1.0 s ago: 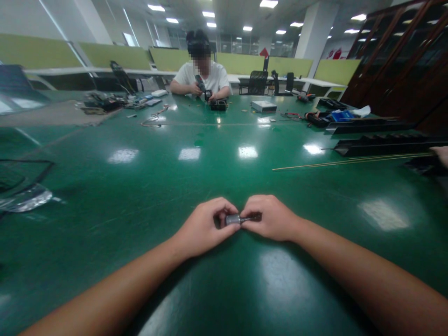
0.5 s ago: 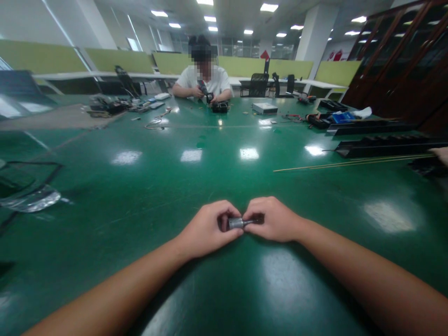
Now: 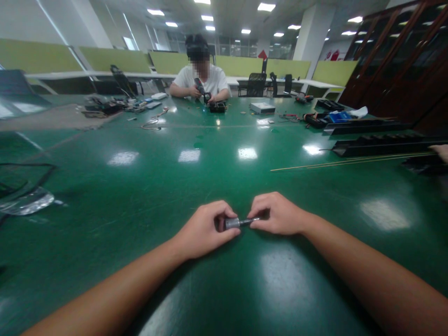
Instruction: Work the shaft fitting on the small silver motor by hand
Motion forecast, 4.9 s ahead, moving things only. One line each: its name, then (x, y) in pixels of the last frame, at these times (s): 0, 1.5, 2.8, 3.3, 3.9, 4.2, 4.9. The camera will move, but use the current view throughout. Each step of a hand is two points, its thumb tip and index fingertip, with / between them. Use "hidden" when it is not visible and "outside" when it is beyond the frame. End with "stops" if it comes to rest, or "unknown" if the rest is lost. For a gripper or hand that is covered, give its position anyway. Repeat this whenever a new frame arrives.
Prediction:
small dark shaft fitting: (251, 221) (241, 221) (259, 217) (263, 216) (240, 218) (240, 218) (261, 215)
left hand: (237, 230)/(234, 223) (238, 223)/(238, 219) (238, 231)/(237, 222) (237, 231)/(235, 222) (235, 227)/(236, 216) (238, 219)/(237, 216) (239, 226)/(237, 220)
right hand: (253, 226)/(249, 223) (242, 226)/(239, 223) (261, 223)/(257, 221) (264, 224)/(262, 219) (240, 223)/(237, 220) (242, 224)/(239, 222) (263, 219)/(260, 216)

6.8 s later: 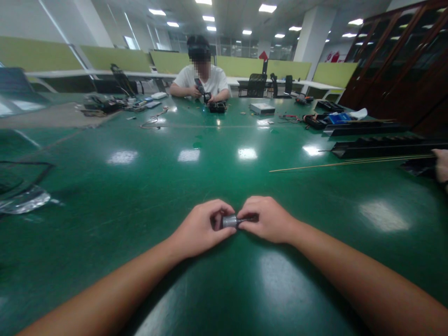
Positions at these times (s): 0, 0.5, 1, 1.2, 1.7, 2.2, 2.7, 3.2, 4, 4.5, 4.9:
small dark shaft fitting: (239, 220) (239, 221) (238, 221) (236, 222) (246, 223) (251, 220) (262, 215) (242, 220) (237, 221) (241, 220) (244, 220)
left hand: (232, 228)/(233, 218) (231, 231)/(232, 221) (228, 232)/(230, 222) (231, 230)/(230, 221) (232, 233)/(229, 226) (231, 230)/(228, 224) stops
right hand: (240, 225)/(237, 222) (241, 226)/(238, 223) (239, 226)/(236, 224) (238, 227)/(235, 223) (248, 229)/(245, 225) (253, 226)/(251, 222) (263, 221)/(261, 217) (243, 226)/(241, 223) (240, 227)/(236, 223) (244, 226)/(242, 222) (247, 225)/(244, 222)

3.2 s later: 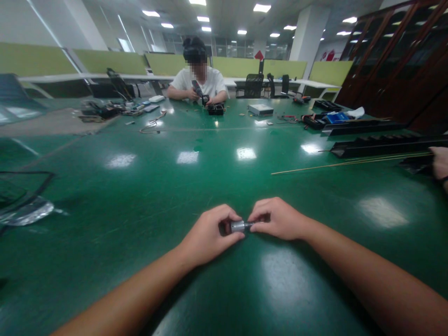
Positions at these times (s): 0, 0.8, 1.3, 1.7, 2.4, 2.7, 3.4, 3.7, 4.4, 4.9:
small dark shaft fitting: (249, 225) (245, 226) (249, 225) (251, 224) (266, 219) (268, 220) (243, 225) (245, 224) (246, 226) (250, 225)
right hand: (251, 230)/(249, 227) (248, 231)/(244, 227) (252, 230)/(249, 226) (254, 229)/(251, 226) (268, 224)/(265, 221) (270, 224)/(268, 221) (248, 229)/(246, 228) (245, 229)/(243, 226) (249, 232)/(245, 228) (254, 231)/(249, 227)

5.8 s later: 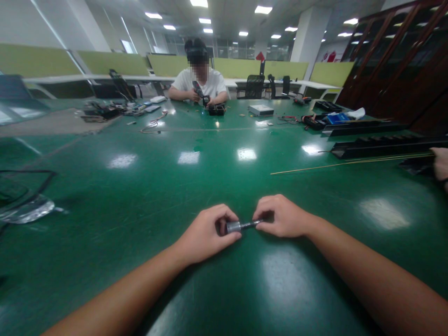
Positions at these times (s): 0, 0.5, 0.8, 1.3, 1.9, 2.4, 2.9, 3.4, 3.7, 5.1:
small dark shaft fitting: (255, 223) (259, 222) (260, 221) (264, 220) (243, 224) (244, 225) (247, 224) (252, 222) (255, 221) (245, 225)
right hand: (259, 227)/(255, 225) (263, 226)/(259, 224) (263, 226)/(260, 224) (267, 224)/(264, 221) (244, 229)/(241, 226) (246, 229)/(242, 227) (249, 229)/(246, 226) (255, 227)/(251, 225) (259, 225)/(255, 224) (246, 231)/(243, 228)

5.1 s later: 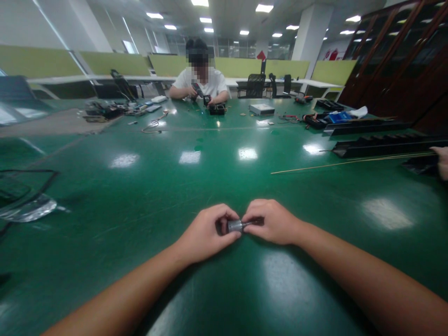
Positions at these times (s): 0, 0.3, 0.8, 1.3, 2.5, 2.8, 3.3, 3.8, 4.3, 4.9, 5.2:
small dark shaft fitting: (244, 225) (246, 223) (250, 223) (253, 222) (260, 219) (262, 219) (242, 222) (245, 224) (249, 222) (254, 221) (257, 220)
right hand: (245, 231)/(242, 228) (248, 229)/(244, 227) (252, 228)/(249, 226) (256, 226)/(253, 225) (264, 222)/(260, 222) (266, 221)/(262, 220) (242, 228)/(240, 225) (247, 229)/(243, 226) (252, 228)/(248, 225) (258, 224)/(255, 224) (260, 224)/(257, 223)

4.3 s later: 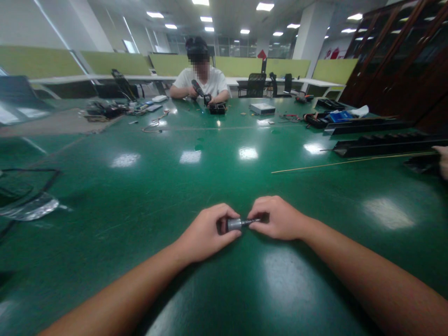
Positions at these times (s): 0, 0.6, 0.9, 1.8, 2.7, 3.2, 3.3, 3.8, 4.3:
small dark shaft fitting: (249, 221) (254, 220) (257, 220) (262, 218) (243, 222) (243, 222) (243, 222) (243, 223) (247, 220)
right hand: (252, 227)/(249, 224) (258, 224)/(255, 223) (260, 223)/(257, 222) (266, 221)/(263, 220) (244, 226)/(240, 224) (245, 227)/(242, 224) (246, 227)/(243, 224) (247, 227)/(245, 226) (251, 225)/(250, 223)

